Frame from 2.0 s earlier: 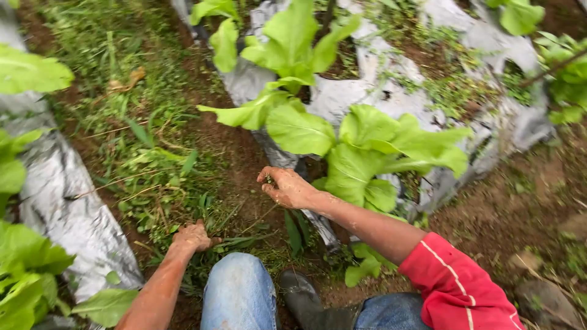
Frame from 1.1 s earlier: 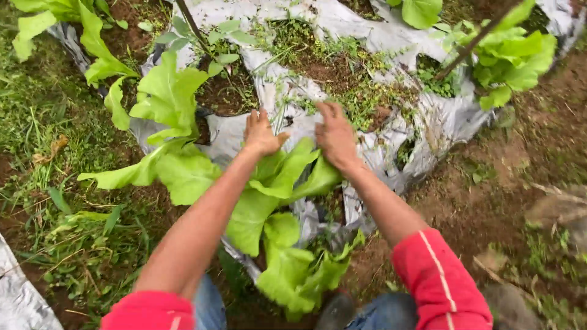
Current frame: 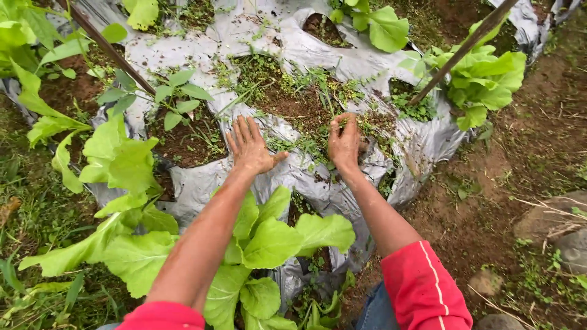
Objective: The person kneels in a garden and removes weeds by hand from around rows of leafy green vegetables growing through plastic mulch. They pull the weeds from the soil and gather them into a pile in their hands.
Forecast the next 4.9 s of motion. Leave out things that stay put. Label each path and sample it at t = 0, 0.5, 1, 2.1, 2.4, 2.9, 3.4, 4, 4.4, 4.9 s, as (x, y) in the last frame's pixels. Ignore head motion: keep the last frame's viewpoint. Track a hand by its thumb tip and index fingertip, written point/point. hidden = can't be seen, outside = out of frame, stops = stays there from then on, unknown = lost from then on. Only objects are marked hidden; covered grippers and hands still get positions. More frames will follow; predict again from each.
bunch of green weeds: (336, 119) (248, 89) (237, 88) (407, 113) (409, 112) (433, 123) (403, 116) (387, 116) (426, 112) (409, 118)
left hand: (294, 156)/(250, 119) (300, 149)/(249, 118) (294, 155)/(248, 117) (394, 151)/(355, 114) (392, 155)/(354, 115) stops
right hand: (336, 121)/(337, 120) (252, 95)/(252, 66) (254, 98)/(251, 84) (413, 125)/(420, 103) (415, 121)/(422, 103) (434, 122)/(443, 115) (403, 110)/(419, 109) (396, 111)/(404, 96) (424, 108)/(426, 104) (419, 121)/(418, 97)

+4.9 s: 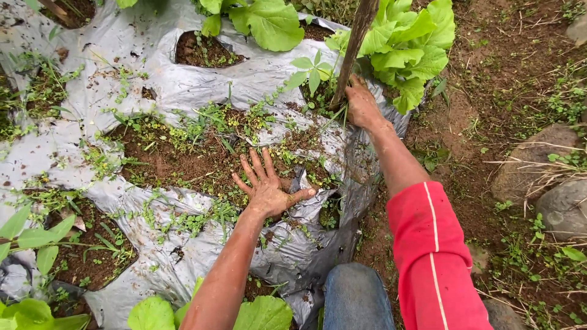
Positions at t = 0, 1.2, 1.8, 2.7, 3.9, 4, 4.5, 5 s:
bunch of green weeds: (343, 108) (317, 129) (309, 121) (310, 116) (289, 143) (281, 146) (278, 152) (279, 159)
left hand: (317, 192)/(263, 147) (314, 192)/(262, 148) (314, 192)/(262, 147) (314, 192)/(263, 148) (314, 193)/(262, 149) (312, 192)/(262, 148) (309, 191)/(262, 148) (304, 189)/(262, 147)
right hand: (355, 109)/(344, 81) (316, 120)/(321, 101) (318, 130)/(320, 101) (309, 126)/(324, 103) (293, 142)/(293, 127) (280, 149)/(280, 135) (293, 167)/(276, 142) (289, 172)/(283, 150)

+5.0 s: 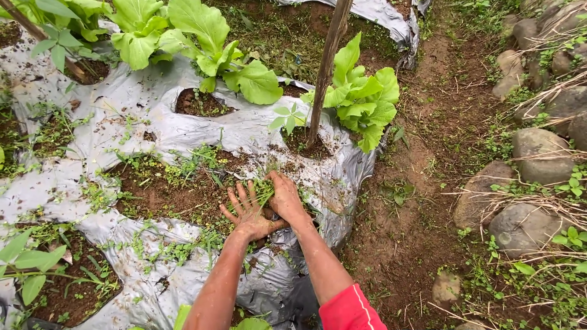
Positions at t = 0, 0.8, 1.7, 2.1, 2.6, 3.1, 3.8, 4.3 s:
bunch of green weeds: (264, 189) (265, 188) (284, 187) (230, 170) (214, 161) (282, 199) (278, 206) (283, 203)
left hand: (288, 219)/(249, 181) (289, 217)/(249, 181) (295, 219)/(248, 181) (292, 224)/(254, 185) (279, 221)/(262, 194) (249, 186)/(251, 174) (261, 231)/(258, 224) (250, 238)/(256, 217)
right hand: (274, 201)/(268, 181) (274, 198)/(270, 180) (286, 199)/(288, 186) (243, 181)/(229, 160) (219, 170)/(224, 144) (273, 209)/(273, 205) (264, 213)/(276, 207) (264, 210)/(281, 209)

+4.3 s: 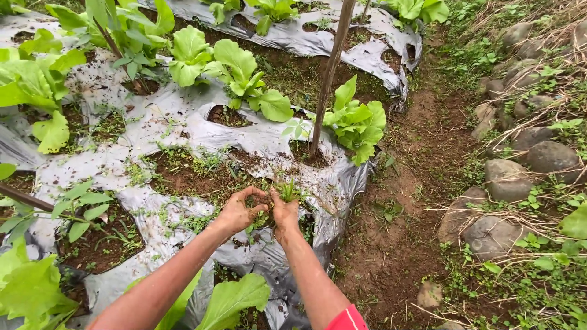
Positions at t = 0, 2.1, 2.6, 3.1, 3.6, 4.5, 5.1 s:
bunch of green weeds: (286, 192) (451, 201) (456, 103) (484, 6) (433, 19) (430, 58) (427, 32)
left hand: (258, 209)/(264, 194) outside unknown
right hand: (271, 193)/(284, 199) (442, 201)/(456, 220) (443, 102)/(451, 104) (492, 3)/(489, 1) (437, 24)/(435, 21) (426, 56)/(428, 60) (422, 37)/(431, 26)

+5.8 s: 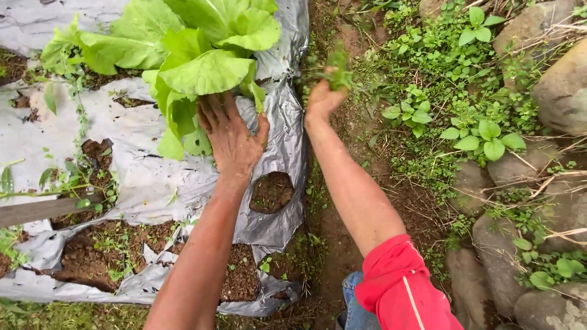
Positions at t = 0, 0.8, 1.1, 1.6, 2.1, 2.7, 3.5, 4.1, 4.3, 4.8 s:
bunch of green weeds: (337, 72) (223, 142) (207, 145) (217, 148) (207, 150) (210, 149) (227, 139) (252, 126) (258, 120) (134, 112)
left hand: (264, 114)/(225, 89) (154, 173)/(120, 158) (155, 173)/(138, 157) (151, 173)/(135, 158) (151, 175)/(135, 159) (147, 176)/(132, 160) (149, 173)/(135, 157) stops
right hand: (324, 71)/(332, 68) (236, 160)/(240, 149) (227, 164)/(220, 146) (230, 173)/(226, 148) (228, 176)/(220, 149) (226, 177)/(223, 149) (241, 161)/(242, 147) (238, 126)/(253, 120) (253, 130)/(253, 121) (144, 142)/(131, 128)

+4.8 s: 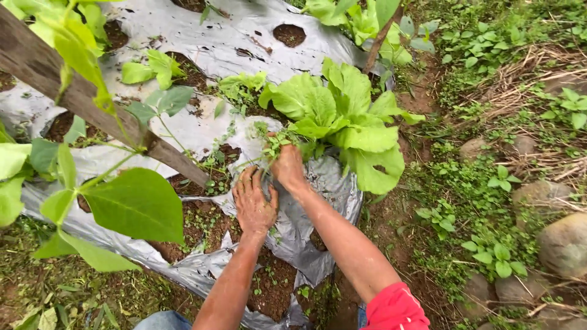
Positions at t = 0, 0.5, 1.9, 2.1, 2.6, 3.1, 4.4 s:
bunch of green weeds: (274, 145) (236, 105) (231, 153) (220, 158) (217, 162) (215, 163) (211, 163)
left hand: (269, 188)/(263, 172) (272, 189)/(263, 172) (268, 190)/(255, 176) (270, 192)/(253, 180) (270, 196)/(250, 181) (274, 196)/(250, 178) (279, 198)/(259, 179)
right hand: (269, 166)/(265, 153) (257, 123)/(246, 110) (248, 167)/(228, 138) (243, 157)/(226, 146) (235, 164)/(223, 151) (236, 169)/(228, 156) (233, 167)/(221, 160)

